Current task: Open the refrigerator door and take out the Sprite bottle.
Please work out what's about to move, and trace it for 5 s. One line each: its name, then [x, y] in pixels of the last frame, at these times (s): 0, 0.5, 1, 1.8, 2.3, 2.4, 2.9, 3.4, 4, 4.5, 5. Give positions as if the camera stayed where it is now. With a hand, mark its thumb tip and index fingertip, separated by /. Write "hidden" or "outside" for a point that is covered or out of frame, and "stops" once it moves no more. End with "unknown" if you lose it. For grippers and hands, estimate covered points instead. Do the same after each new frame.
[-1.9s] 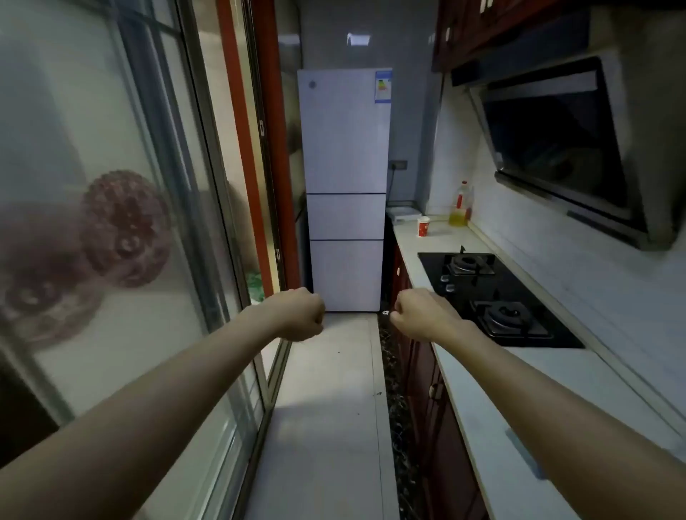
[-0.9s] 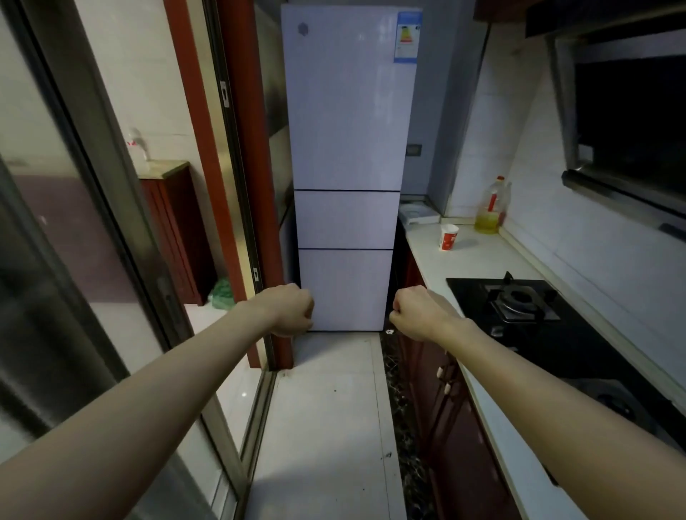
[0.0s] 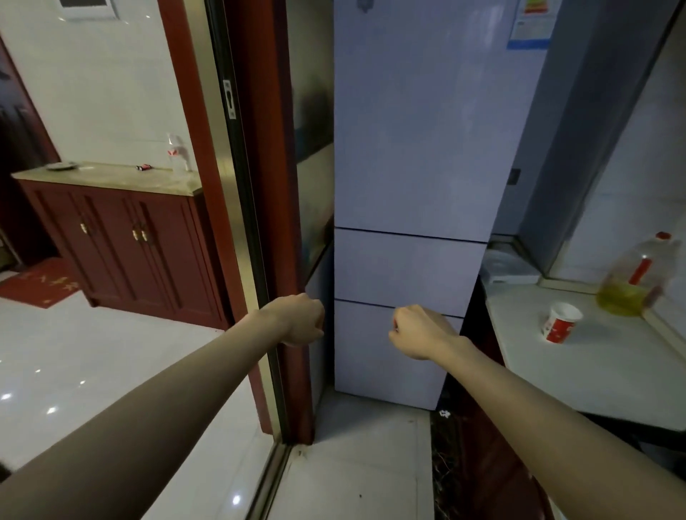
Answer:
white upper refrigerator door: [431, 107] [431, 107] [431, 107] [388, 134] [388, 136] [391, 139] [410, 133] [438, 132] [503, 133] [503, 135] [520, 147]
green Sprite bottle: hidden hidden hidden hidden hidden hidden hidden hidden [428, 213] [428, 213] [449, 211]
yellow bottle cap: hidden hidden hidden hidden hidden hidden hidden hidden [419, 224] [419, 224] [434, 198]
left hand: [324, 328]/[310, 333] [329, 248]/[321, 250] [327, 225]/[322, 227] [334, 223]/[329, 227] [333, 220]/[332, 210] [336, 224]/[336, 217] [341, 249]/[349, 248] [364, 267]/[373, 263] [384, 251]/[391, 247] [418, 221]/[429, 221] [450, 248]/[462, 253]
right hand: [399, 327]/[411, 336] [370, 246]/[375, 250] [353, 216]/[355, 219] [338, 190]/[336, 182] [330, 199]/[331, 196] [328, 203]/[331, 200] [345, 225]/[349, 223] [377, 246]/[387, 248] [396, 262]/[397, 237] [411, 246]/[414, 251] [431, 244]/[437, 243]

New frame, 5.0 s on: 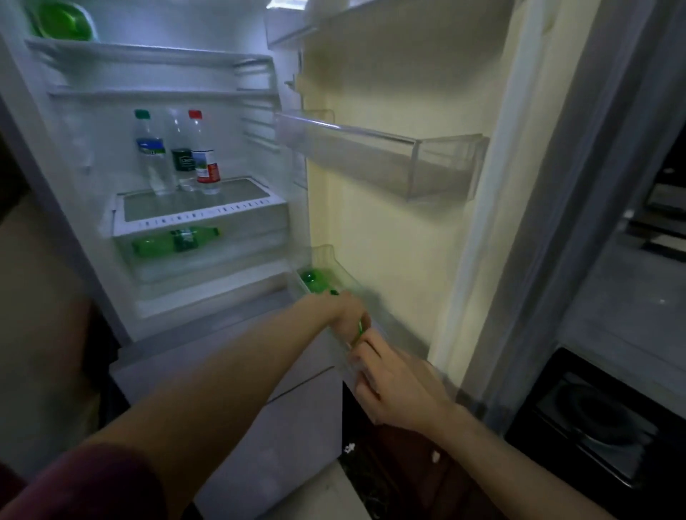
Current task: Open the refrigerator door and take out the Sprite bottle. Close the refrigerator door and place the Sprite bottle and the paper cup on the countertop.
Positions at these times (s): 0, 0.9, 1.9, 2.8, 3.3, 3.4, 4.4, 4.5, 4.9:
white upper refrigerator door: [429, 193] [440, 207] [397, 239] [230, 194] [207, 171] [202, 167] [213, 186] [215, 187] [317, 231]
green Sprite bottle: [327, 289] [374, 265] [297, 458] [87, 516] [59, 446] [69, 427] [144, 350] [146, 348] [157, 346]
yellow bottle cap: [341, 311] [363, 210] [283, 386] outside outside outside [111, 302] [112, 300] [129, 298]
left hand: [355, 343]/[365, 336] [377, 222]/[368, 219] [317, 373]/[310, 353] [120, 419]/[127, 404] [61, 372]/[65, 367] [74, 357]/[75, 356] [137, 314]/[130, 311] [142, 313]/[133, 307] [164, 310]/[163, 312]
right hand: [354, 376]/[356, 365] [390, 373]/[381, 344] [405, 353]/[393, 312] [126, 383]/[136, 345] [64, 320]/[38, 299] [77, 309]/[24, 291] [135, 262]/[111, 255] [138, 262]/[110, 256] [157, 280]/[147, 270]

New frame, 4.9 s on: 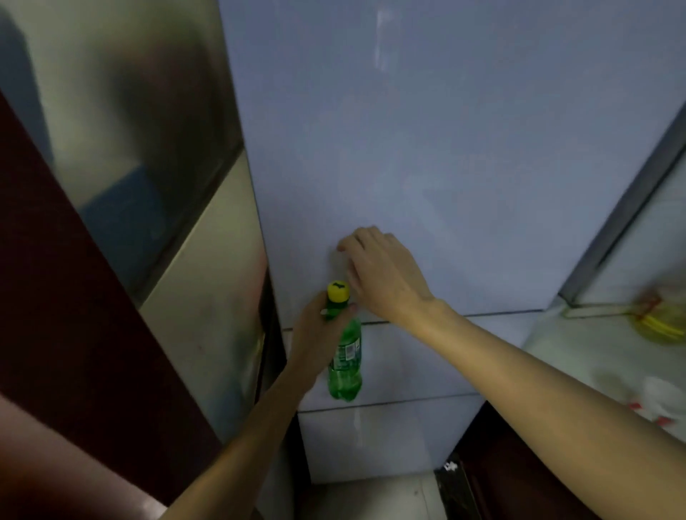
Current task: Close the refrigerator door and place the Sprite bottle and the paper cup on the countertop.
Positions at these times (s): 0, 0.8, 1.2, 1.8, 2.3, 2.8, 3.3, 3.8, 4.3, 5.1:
green Sprite bottle: [344, 346] outside hidden outside [664, 407] [639, 383] outside outside hidden hidden
yellow bottle cap: [338, 292] outside hidden outside outside [655, 351] outside outside hidden hidden
red and white paper cup: [658, 403] [658, 403] [658, 403] [658, 403] [658, 403] [657, 403] outside outside hidden hidden
left hand: [355, 302]/[351, 301] outside unknown
right hand: [357, 267]/[349, 251] outside unknown

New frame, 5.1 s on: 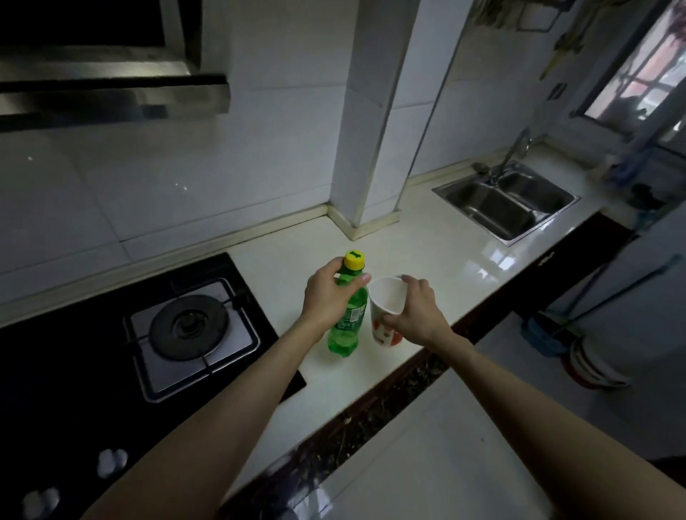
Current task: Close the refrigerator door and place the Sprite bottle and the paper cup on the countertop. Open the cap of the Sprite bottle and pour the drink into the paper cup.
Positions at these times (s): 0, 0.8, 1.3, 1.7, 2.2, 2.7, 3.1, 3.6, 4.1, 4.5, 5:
green Sprite bottle: [348, 309] [340, 261] [344, 260] [347, 252] [360, 255] [359, 221] [365, 214] [366, 217] [379, 222] [373, 208] [377, 227]
yellow bottle cap: [354, 259] [335, 228] [331, 230] [339, 217] [355, 212] [353, 168] hidden hidden hidden hidden hidden
red and white paper cup: [388, 310] [359, 270] [353, 271] [358, 269] stops
left hand: [369, 273]/[361, 268] [347, 232]/[339, 230] [346, 235]/[336, 234] [353, 222]/[342, 220] [371, 219]/[360, 219] [378, 202]/[347, 190] [386, 205]/[359, 191] [383, 210]/[362, 194] [400, 216]/[385, 194] [389, 212]/[368, 193] [398, 214]/[376, 193]
right hand: [380, 316]/[404, 276] [355, 273]/[369, 243] [357, 279]/[367, 241] [360, 256]/[367, 248] [354, 186]/[355, 208] [350, 158]/[347, 157] [367, 145]/[371, 155] [372, 147]/[385, 161] [390, 148]/[412, 161] [378, 157]/[383, 167] [382, 146]/[392, 159]

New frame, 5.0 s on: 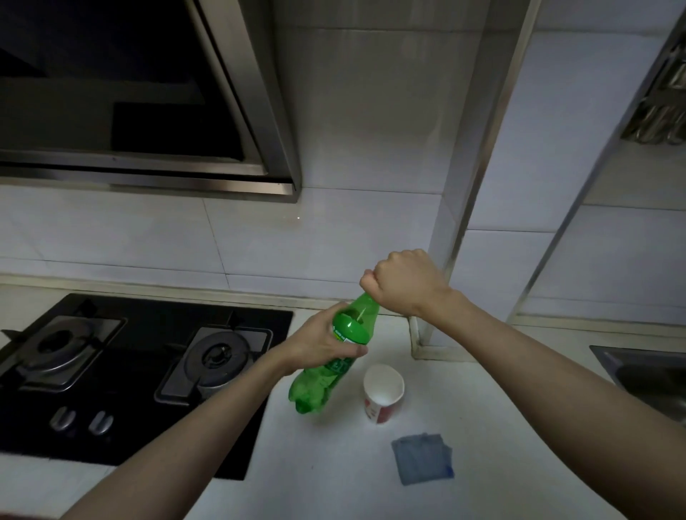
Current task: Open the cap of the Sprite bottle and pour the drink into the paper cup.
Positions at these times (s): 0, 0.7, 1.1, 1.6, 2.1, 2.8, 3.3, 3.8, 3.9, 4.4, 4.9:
green Sprite bottle: [337, 353] [337, 351] [339, 333] [347, 345] [335, 359] [317, 380] [334, 380] [335, 390] stops
yellow bottle cap: hidden hidden hidden [383, 285] [377, 300] [381, 334] [388, 411] [416, 408] stops
left hand: [369, 350]/[365, 315] [367, 348]/[365, 316] [369, 335]/[359, 308] [375, 343]/[368, 317] [364, 359]/[355, 337] [342, 386]/[337, 357] [349, 392]/[343, 365] [342, 405]/[336, 379] stops
right hand: [366, 266]/[388, 285] [362, 266]/[387, 285] [373, 253]/[393, 274] [378, 293]/[365, 272] [365, 303]/[361, 289] [378, 342]/[374, 330] [388, 400]/[385, 395] [412, 409]/[411, 408] stops

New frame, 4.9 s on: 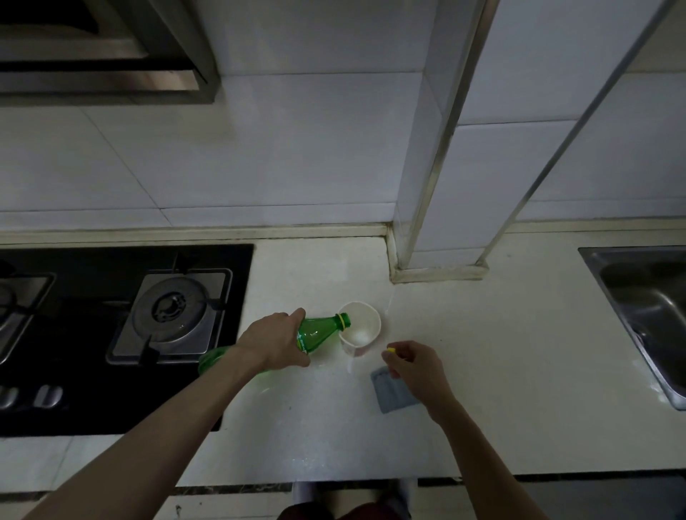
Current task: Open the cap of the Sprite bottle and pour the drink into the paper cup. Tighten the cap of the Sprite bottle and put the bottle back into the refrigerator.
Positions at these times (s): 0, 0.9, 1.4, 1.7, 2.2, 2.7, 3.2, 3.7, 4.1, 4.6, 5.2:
green Sprite bottle: [297, 340] [306, 333] [298, 324] [287, 323] [282, 317] [281, 310] [258, 297] [228, 287] [226, 292] [244, 299] [283, 308]
yellow bottle cap: [390, 351] [389, 306] [345, 283] [331, 272] [325, 273] [323, 266] [287, 248] [249, 230] [216, 214] hidden hidden
left hand: [307, 357]/[299, 325] [324, 347]/[316, 313] [318, 338]/[313, 298] [312, 334]/[306, 294] [306, 334]/[301, 291] [306, 324]/[302, 281] [291, 299]/[282, 264] [256, 289]/[253, 256] [252, 297]/[253, 255] [270, 302]/[264, 265] [312, 311]/[295, 273]
right hand: [385, 352]/[387, 349] [387, 315]/[389, 300] [349, 293]/[340, 272] [332, 285]/[321, 263] [328, 246]/[343, 280] [299, 240]/[355, 268] [259, 202]/[307, 223] [207, 183]/[246, 197] [188, 212]/[248, 213] [227, 208]/[271, 226] [284, 215]/[316, 239]

